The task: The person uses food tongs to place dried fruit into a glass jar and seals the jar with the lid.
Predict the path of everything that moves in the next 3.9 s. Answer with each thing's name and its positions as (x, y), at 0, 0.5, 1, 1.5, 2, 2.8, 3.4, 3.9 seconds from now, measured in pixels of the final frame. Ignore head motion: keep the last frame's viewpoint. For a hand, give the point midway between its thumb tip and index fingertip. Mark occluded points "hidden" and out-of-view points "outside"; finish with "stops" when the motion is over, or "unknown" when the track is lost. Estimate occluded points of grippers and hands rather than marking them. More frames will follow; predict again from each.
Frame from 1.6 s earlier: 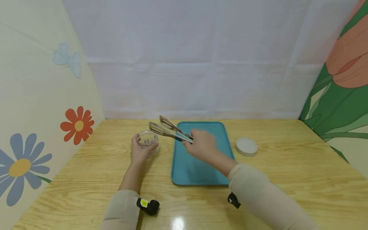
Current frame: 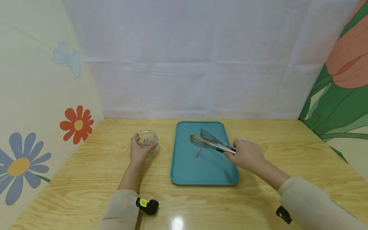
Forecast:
metal food tongs: (214, 143) (216, 150) (214, 151) (213, 153) (215, 153) (217, 135) (203, 123) (184, 125)
pink dried fruit strip: (198, 151) (198, 151) (194, 146) (192, 148) (193, 148) (192, 127) (180, 115) (160, 117)
right hand: (224, 154) (225, 161) (222, 161) (222, 162) (224, 163) (226, 145) (212, 134) (193, 134)

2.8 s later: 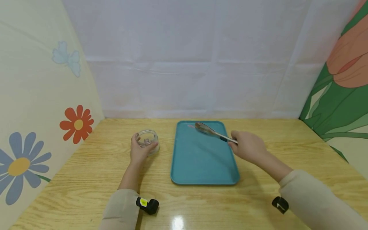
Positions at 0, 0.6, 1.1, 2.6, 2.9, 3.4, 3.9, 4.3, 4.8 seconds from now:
metal food tongs: (217, 134) (204, 122) (184, 124) (164, 138) (163, 138) (165, 135) (178, 129) (192, 127) (218, 125)
pink dried fruit strip: (192, 127) (180, 115) (160, 117) hidden hidden hidden hidden hidden hidden
right hand: (226, 144) (212, 133) (194, 134) (172, 148) (172, 149) (173, 148) (183, 142) (196, 139) (220, 137)

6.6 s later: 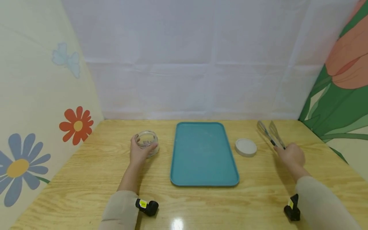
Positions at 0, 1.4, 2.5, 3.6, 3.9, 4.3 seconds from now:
metal food tongs: (275, 139) (277, 142) (282, 143) (282, 143) (282, 143) hidden
clear glass jar: (147, 142) (147, 142) (147, 142) (147, 142) (153, 142) (166, 139)
white round jar lid: (246, 147) (246, 147) (245, 144) (245, 146) (250, 139) (246, 128)
left hand: (139, 138) (140, 138) (141, 139) (142, 140) (145, 138) (158, 136)
right hand: (274, 151) (277, 153) (241, 150) (238, 145) (238, 137) (228, 128)

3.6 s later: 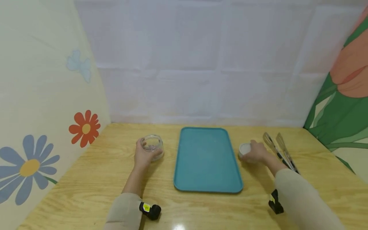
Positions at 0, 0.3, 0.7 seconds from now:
clear glass jar: (153, 147) (158, 146) (170, 143)
white round jar lid: (247, 151) (249, 144) (239, 132)
left hand: (146, 144) (150, 142) (163, 140)
right hand: (241, 151) (241, 142) (232, 133)

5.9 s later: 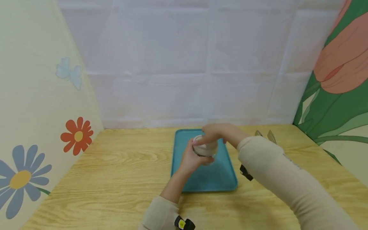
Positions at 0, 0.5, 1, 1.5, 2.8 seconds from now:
clear glass jar: (204, 153) (203, 154) (203, 155) (203, 154) (153, 142)
white round jar lid: (205, 145) (203, 144) (203, 145) (203, 145) (151, 135)
left hand: (200, 147) (200, 146) (201, 147) (200, 147) (146, 138)
right hand: (191, 140) (193, 146) (192, 144) (191, 144) (213, 131)

